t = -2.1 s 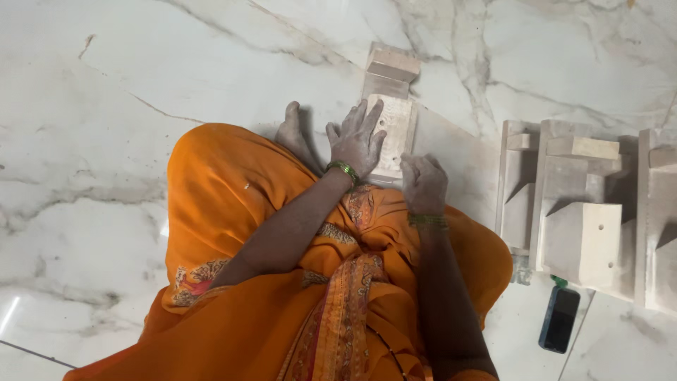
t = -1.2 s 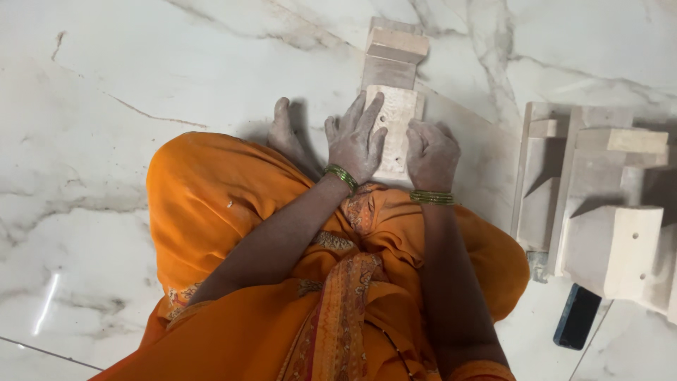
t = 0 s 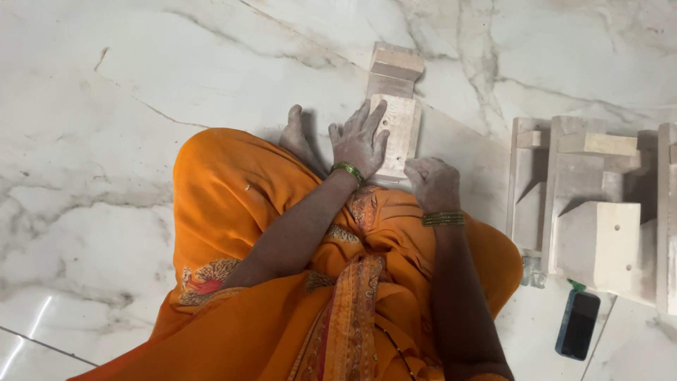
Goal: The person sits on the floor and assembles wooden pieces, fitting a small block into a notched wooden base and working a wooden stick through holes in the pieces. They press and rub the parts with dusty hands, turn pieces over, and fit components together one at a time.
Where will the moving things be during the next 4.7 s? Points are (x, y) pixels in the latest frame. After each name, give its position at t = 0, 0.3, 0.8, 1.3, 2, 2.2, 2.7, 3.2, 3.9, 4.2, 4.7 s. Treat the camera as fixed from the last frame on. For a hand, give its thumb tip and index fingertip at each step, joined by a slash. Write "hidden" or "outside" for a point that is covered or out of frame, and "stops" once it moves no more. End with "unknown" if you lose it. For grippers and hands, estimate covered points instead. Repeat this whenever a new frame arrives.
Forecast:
right hand: (408, 168)/(409, 163) (407, 158)/(409, 153) (404, 160)/(407, 156) (405, 157)/(407, 152) (406, 150)/(407, 145) (405, 165)/(404, 162) (405, 165)/(405, 161) (409, 161)/(410, 156) (418, 138)/(416, 136) (439, 116)/(440, 114) (413, 157)/(413, 146)

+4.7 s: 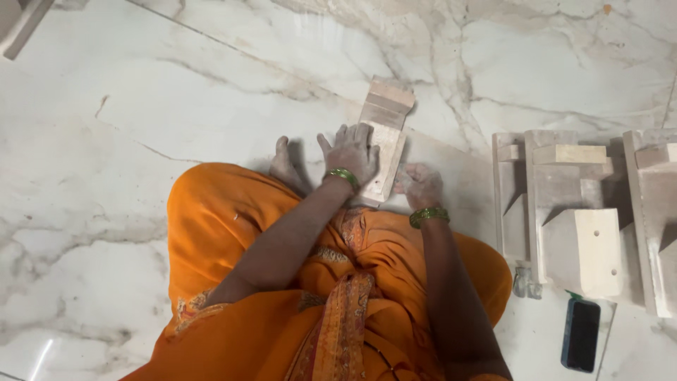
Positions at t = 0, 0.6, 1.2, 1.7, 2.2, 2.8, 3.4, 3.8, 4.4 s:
left hand: (377, 152)/(366, 129) (374, 148)/(362, 125) (372, 148)/(362, 124) (373, 149)/(362, 124) (374, 147)/(363, 124) (374, 148)/(363, 124) (376, 146)/(365, 122) (376, 147)/(365, 123) (377, 166)/(370, 145)
right hand: (403, 176)/(402, 166) (395, 164)/(391, 163) (396, 166)/(398, 175) (395, 154)/(397, 154) (394, 169)/(392, 165) (384, 192)/(389, 184) (379, 192)/(386, 198) (386, 198)/(398, 200) (383, 161)/(397, 136)

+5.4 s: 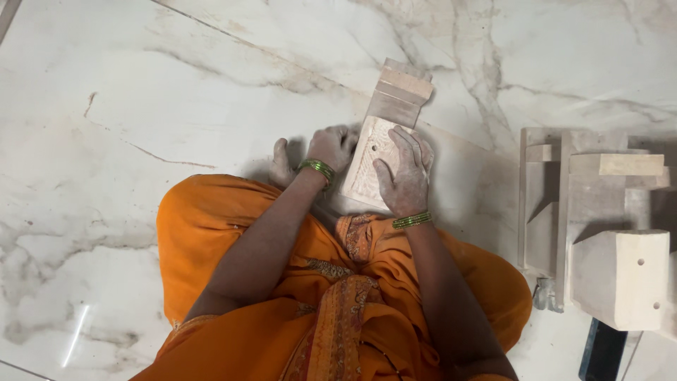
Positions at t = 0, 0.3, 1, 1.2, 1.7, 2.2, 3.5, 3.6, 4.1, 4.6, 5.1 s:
small grey piece of sandpaper: (346, 141) (339, 133) (348, 150) (351, 146) hidden hidden hidden hidden hidden hidden (383, 132)
left hand: (356, 133)/(353, 137) (348, 129)/(349, 136) (352, 145)/(353, 146) (357, 139)/(362, 133) (365, 150)/(372, 148) (365, 165)/(368, 167) (370, 181)/(369, 178) (371, 164)/(374, 163) (370, 162)/(376, 161) (372, 149)/(378, 149) (379, 128)/(389, 121)
right hand: (375, 163)/(393, 133) (376, 164)/(390, 136) (377, 160)/(388, 135) (377, 170)/(389, 139) (381, 190)/(405, 153) (389, 189)/(416, 150) (392, 187)/(416, 149) (390, 188)/(417, 150) (400, 179)/(423, 149) stops

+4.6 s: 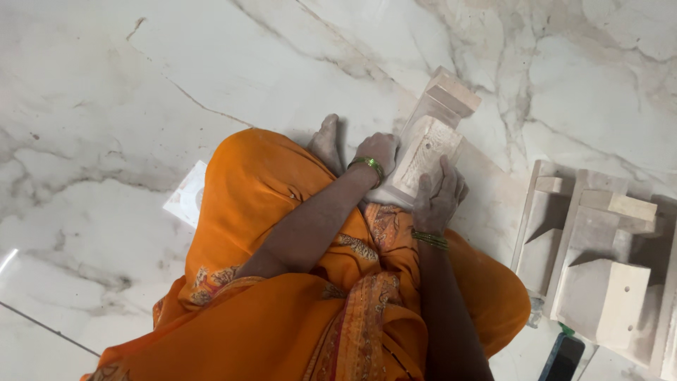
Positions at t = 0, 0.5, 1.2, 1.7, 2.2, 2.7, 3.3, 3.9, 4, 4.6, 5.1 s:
small grey piece of sandpaper: hidden (407, 133) (414, 124) (401, 126) hidden hidden (402, 150) (406, 153) (402, 154) (407, 166) hidden
left hand: (391, 147)/(395, 149) (406, 128)/(415, 125) (420, 116)/(430, 111) (402, 122)/(413, 116) (402, 129)/(413, 122) (388, 177)/(397, 171) (394, 179)/(397, 141) (388, 185)/(398, 141) (385, 183)/(398, 142) (392, 202)/(408, 164) (348, 181)/(346, 163)
right hand: (423, 178)/(444, 159) (422, 176)/(443, 160) (421, 179)/(441, 162) (416, 176)/(435, 159) (415, 172)/(432, 154) (420, 163)/(434, 149) (397, 165)/(407, 148) (399, 161)/(417, 140) (397, 162)/(411, 144) (410, 168)/(410, 157) (411, 170)/(411, 162)

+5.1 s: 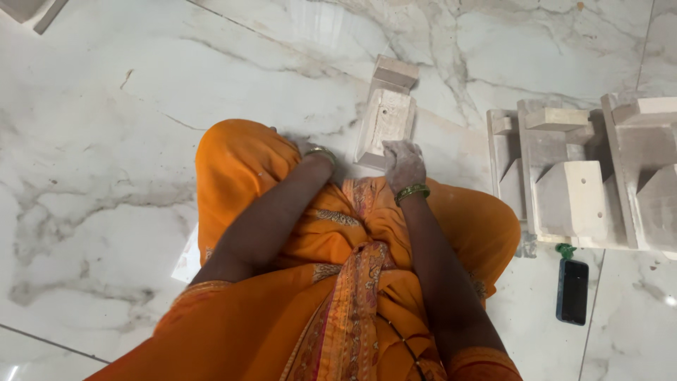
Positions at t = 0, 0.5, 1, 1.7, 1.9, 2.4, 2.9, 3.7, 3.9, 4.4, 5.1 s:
left hand: (335, 173)/(330, 159) (323, 167)/(318, 157) (323, 172)/(319, 165) (329, 178)/(326, 173) (325, 172)/(319, 168) (325, 170)/(321, 166) (325, 172)/(319, 167) (332, 175)/(326, 169) (330, 175)/(323, 169) (331, 178)/(322, 171) (335, 178)/(325, 170)
right hand: (387, 147)/(386, 142) (416, 112)/(417, 105) (387, 119)/(374, 113) (409, 106)/(400, 105) (388, 129)/(372, 118) (394, 133)/(390, 130) (401, 133)/(389, 128) (386, 145)/(377, 142) (404, 127)/(391, 120) (408, 132)/(400, 129) (388, 151)/(376, 147)

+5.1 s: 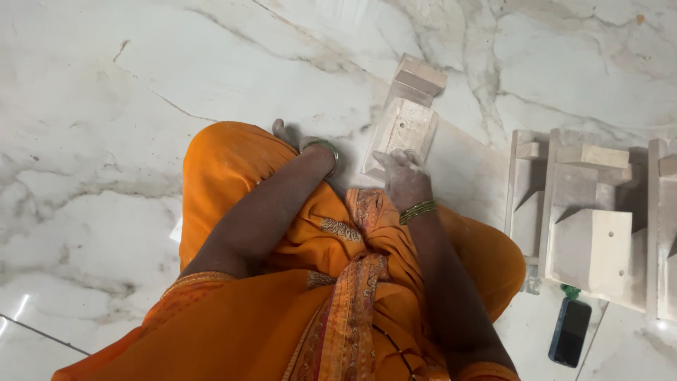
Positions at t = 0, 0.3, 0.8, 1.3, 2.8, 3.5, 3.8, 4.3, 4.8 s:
left hand: (338, 180)/(329, 170) (338, 179)/(328, 169) (351, 183)/(340, 171) (360, 172)/(375, 150) (358, 154)/(389, 125) (356, 151)/(384, 132) (357, 148)/(390, 131) (359, 147)/(389, 136) (363, 148)/(386, 141)
right hand: (397, 158)/(386, 152) (421, 152)/(416, 146) (416, 151)/(413, 148) (407, 159)/(401, 156) (422, 142)/(422, 132) (393, 143)/(391, 140) (429, 125)/(428, 123) (433, 117)/(434, 117) (423, 110)/(422, 109)

